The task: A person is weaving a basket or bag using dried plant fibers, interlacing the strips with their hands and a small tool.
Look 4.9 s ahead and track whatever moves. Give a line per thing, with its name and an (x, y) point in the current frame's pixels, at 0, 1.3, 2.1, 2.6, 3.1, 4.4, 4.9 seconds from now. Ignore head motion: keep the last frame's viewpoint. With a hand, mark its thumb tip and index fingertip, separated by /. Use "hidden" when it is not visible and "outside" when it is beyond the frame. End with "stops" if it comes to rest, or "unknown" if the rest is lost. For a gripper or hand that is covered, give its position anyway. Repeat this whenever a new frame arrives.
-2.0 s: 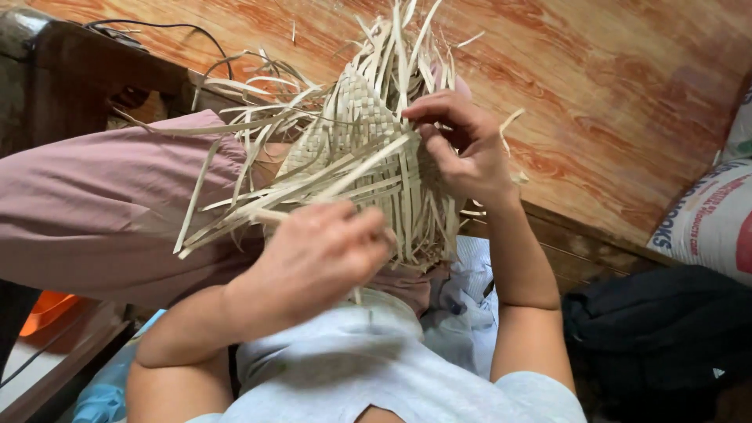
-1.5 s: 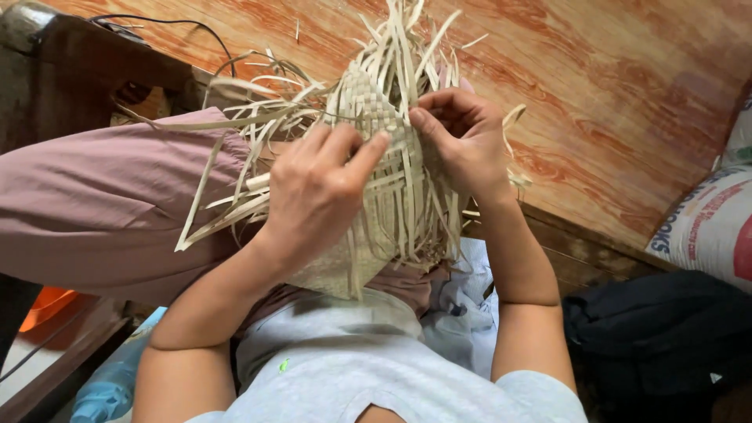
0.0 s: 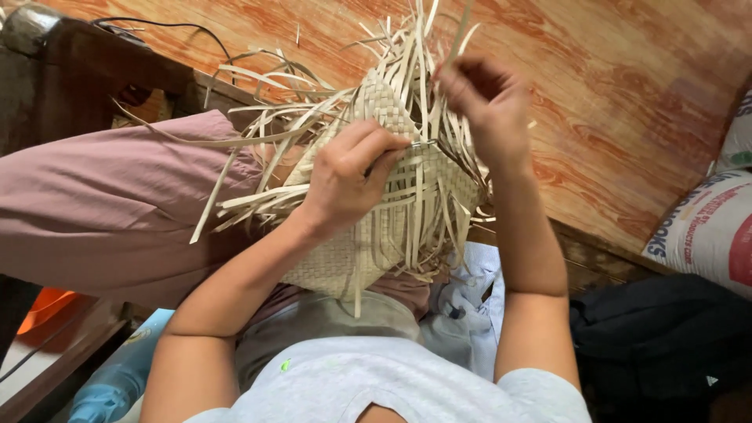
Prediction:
small wooden-handled metal weaving tool: (382, 153) (382, 144) hidden hidden hidden (367, 170) (355, 170)
left hand: (400, 152)/(403, 147) (387, 142)/(408, 137) (373, 147)/(418, 132) (370, 147)/(421, 134) (369, 147)/(420, 131) (399, 153)/(398, 135) (371, 168)/(370, 161)
right hand: (442, 77)/(442, 73) (446, 142)/(444, 135) (452, 137)/(446, 126) (453, 143)/(443, 136) (451, 148)/(441, 139) (426, 144)/(418, 125) (427, 174)/(469, 82)

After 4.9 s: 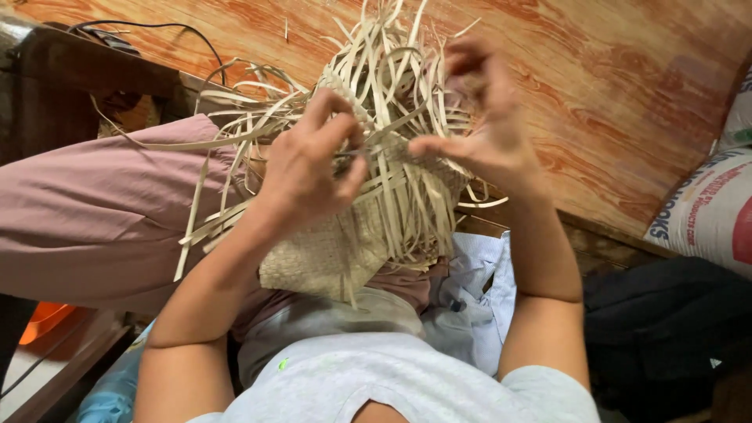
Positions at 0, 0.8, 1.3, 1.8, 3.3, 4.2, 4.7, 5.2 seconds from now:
partly woven straw basket: (367, 194) (357, 189) (350, 191) (357, 202) (347, 215) (338, 212) (348, 204) (353, 190)
small wooden-handled metal weaving tool: (338, 155) (213, 203) (226, 221) (352, 146) (375, 139) (349, 145) (333, 152) (312, 167)
left hand: (355, 152)/(353, 144) (247, 199)/(243, 182) (282, 179)/(277, 163) (379, 130)/(379, 123) (383, 128)/(378, 123) (382, 148)/(369, 144) (359, 153)/(356, 144) (340, 166)/(326, 174)
right hand: (407, 151)/(443, 53) (400, 147)/(403, 128) (391, 148)/(391, 112) (385, 155)/(396, 120) (381, 146)/(397, 100) (395, 136)/(390, 123) (421, 133)/(401, 114) (415, 134)/(402, 128)

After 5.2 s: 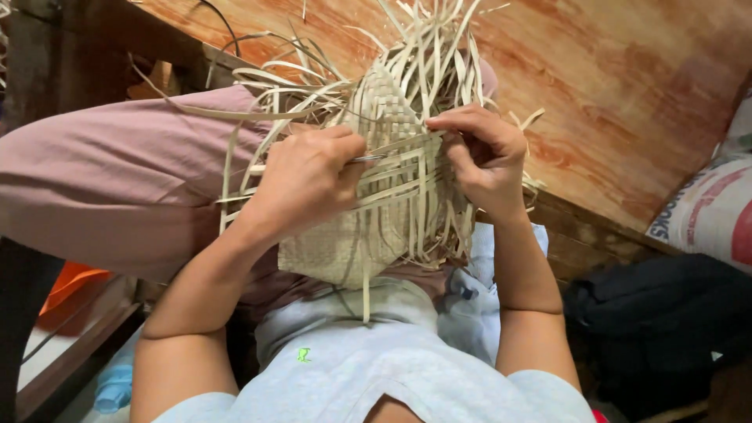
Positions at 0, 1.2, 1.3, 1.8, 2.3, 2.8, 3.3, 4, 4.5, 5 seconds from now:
partly woven straw basket: (376, 188) (380, 189) (380, 187) (379, 186) (384, 188) (382, 204) (378, 192) (395, 196) (391, 196) (386, 199)
small wooden-handled metal weaving tool: (335, 161) (300, 170) (302, 171) (269, 183) (325, 162) (361, 135) (398, 108) hidden hidden (391, 150)
left hand: (364, 162)/(349, 169) (334, 169)/(311, 189) (336, 175)/(314, 191) (338, 209)/(328, 233) (375, 137)/(376, 134) (426, 161)/(416, 158) (434, 88)/(426, 118) (394, 161)/(417, 153) (398, 155)/(419, 160) (429, 157)/(425, 156)
right hand: (446, 135)/(434, 129) (432, 149)/(433, 151) (431, 146)/(434, 149) (432, 123)/(433, 137) (451, 123)/(446, 132) (440, 116)/(439, 128) (435, 114)/(430, 118) (450, 144)/(450, 139) (441, 137)/(450, 158) (443, 138)/(461, 150)

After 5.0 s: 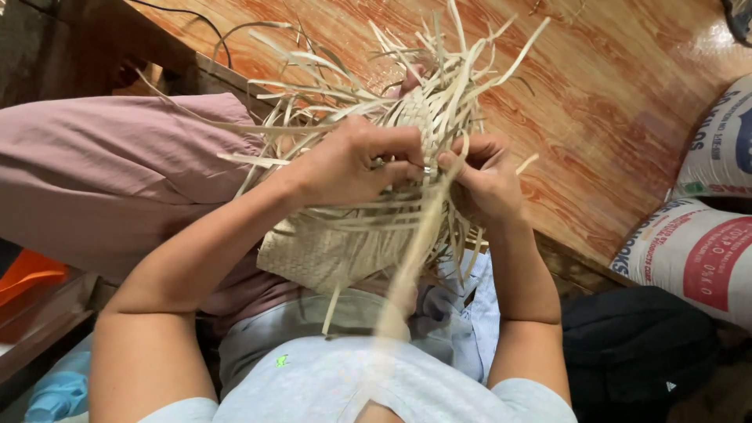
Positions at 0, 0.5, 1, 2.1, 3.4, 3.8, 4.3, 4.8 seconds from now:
partly woven straw basket: (374, 209) (374, 195) (377, 194) (378, 196) (384, 193) (381, 194) (372, 190) (375, 189)
small wooden-handled metal weaving tool: (382, 162) (370, 139) (377, 143) (378, 140) (367, 144) (336, 148) (419, 101) (420, 99)
left hand: (417, 171)/(413, 169) (406, 149)/(407, 142) (403, 149)/(410, 143) (400, 147)/(401, 137) (380, 141)/(423, 143) (376, 152)/(396, 146) (427, 126)/(427, 131) (435, 121)/(440, 122)
right hand: (429, 156)/(444, 168) (430, 160)/(431, 144) (686, 315)/(607, 155) (445, 145)/(453, 150) (443, 154)/(443, 151) (442, 150)/(442, 145) (439, 148)/(436, 137) (441, 144)/(444, 125)

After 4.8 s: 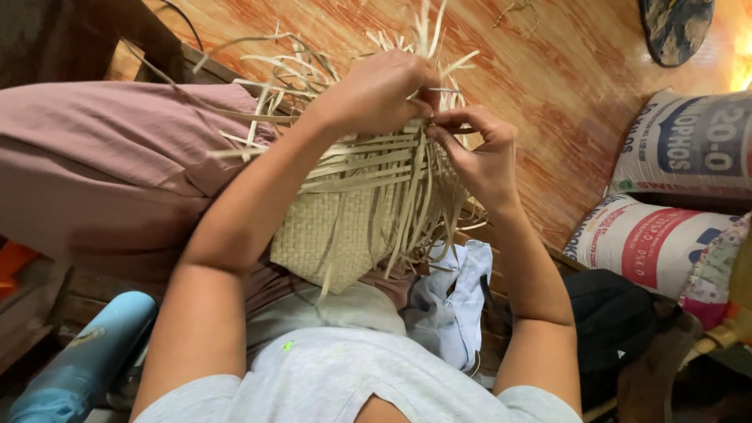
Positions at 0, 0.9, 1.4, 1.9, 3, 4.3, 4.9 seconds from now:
small wooden-handled metal weaving tool: (405, 90) (365, 131) (244, 145) (173, 174) (285, 176) (336, 124) (332, 145)
left hand: (421, 113)/(426, 114) (390, 144)/(380, 139) (268, 149)/(265, 144) (198, 146)/(183, 163) (336, 150)/(334, 133) (387, 103)/(371, 112) (379, 134)/(356, 125)
right hand: (428, 136)/(432, 116) (410, 150)/(418, 129) (420, 146)/(426, 131) (419, 150)/(422, 141) (404, 145)/(402, 148) (407, 135)/(409, 125) (411, 143)/(416, 135)

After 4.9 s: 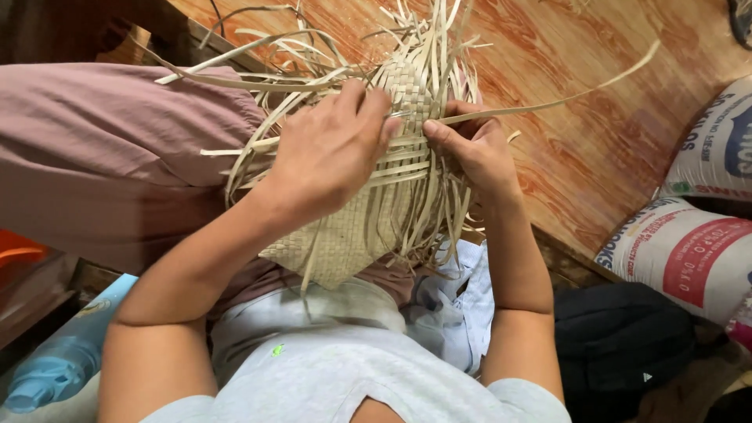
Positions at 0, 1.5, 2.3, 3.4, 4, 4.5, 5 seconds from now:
small wooden-handled metal weaving tool: (347, 127) (331, 142) (340, 132) (377, 129) (376, 130) (374, 138) (375, 143)
left hand: (397, 117)/(373, 107) (370, 132)/(369, 140) (372, 127)/(380, 138) (392, 121)/(413, 122) (400, 131)/(405, 132) (393, 135)/(405, 142) (388, 141)/(402, 150)
right hand: (431, 130)/(436, 122) (430, 140)/(436, 130) (430, 140)/(441, 131) (538, 90)/(504, 106) (447, 125)/(459, 135) (443, 126)/(449, 139) (445, 132)/(451, 144)

